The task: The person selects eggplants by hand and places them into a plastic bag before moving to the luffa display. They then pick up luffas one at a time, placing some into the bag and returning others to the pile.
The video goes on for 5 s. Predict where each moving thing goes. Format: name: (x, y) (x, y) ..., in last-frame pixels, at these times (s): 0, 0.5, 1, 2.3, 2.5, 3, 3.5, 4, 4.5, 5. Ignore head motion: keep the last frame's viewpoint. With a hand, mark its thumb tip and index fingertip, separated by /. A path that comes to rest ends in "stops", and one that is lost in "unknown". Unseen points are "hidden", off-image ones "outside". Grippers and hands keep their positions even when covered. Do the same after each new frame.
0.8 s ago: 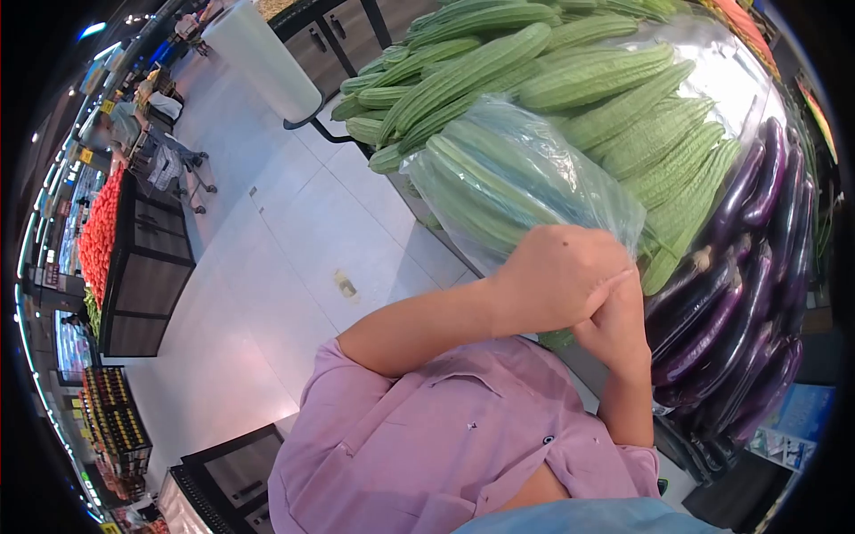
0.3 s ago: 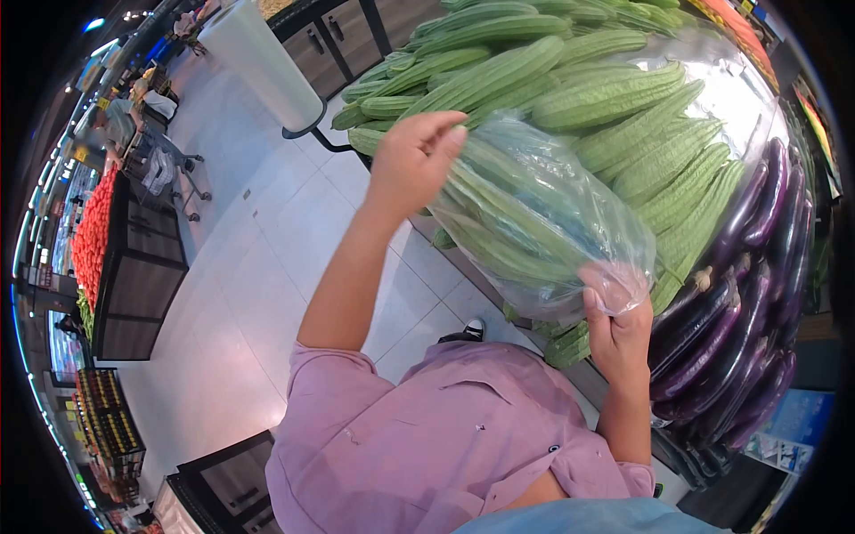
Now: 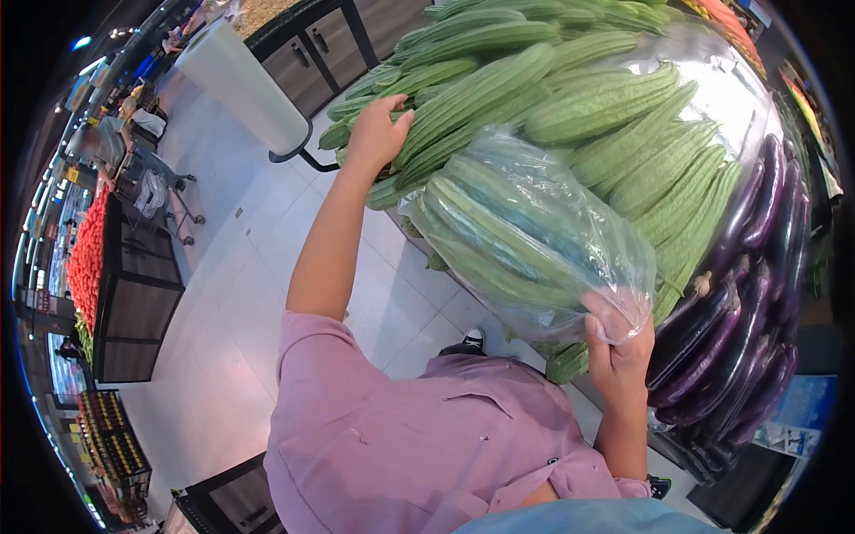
clear plastic bag of luffas: (528, 234) (538, 227) (546, 232) (613, 370) (648, 307) (620, 343) (607, 356) (590, 325) (549, 291) (659, 407)
long green ridged luffa: (430, 76) (496, 35) (475, 3) (766, 345) (747, 337) (702, 366) hidden hidden hidden hidden
left hand: (411, 116)/(404, 100) (474, 54)/(473, 26) (456, 19)/outside (717, 342)/(740, 286) (644, 318)/(665, 276) (670, 271)/(653, 266) (659, 270)/(648, 260) (662, 275)/(645, 263) (424, 318)/(456, 323) (519, 358)/(567, 300)
right hand: (588, 321)/(589, 303) (596, 334)/(606, 310) (597, 345)/(610, 321) (726, 416)/(722, 361) (695, 434)/(713, 390) (666, 385)/(693, 355) (617, 259)/(624, 241) (573, 364)/(592, 321) (595, 274)/(565, 293) (772, 381)/(677, 389)

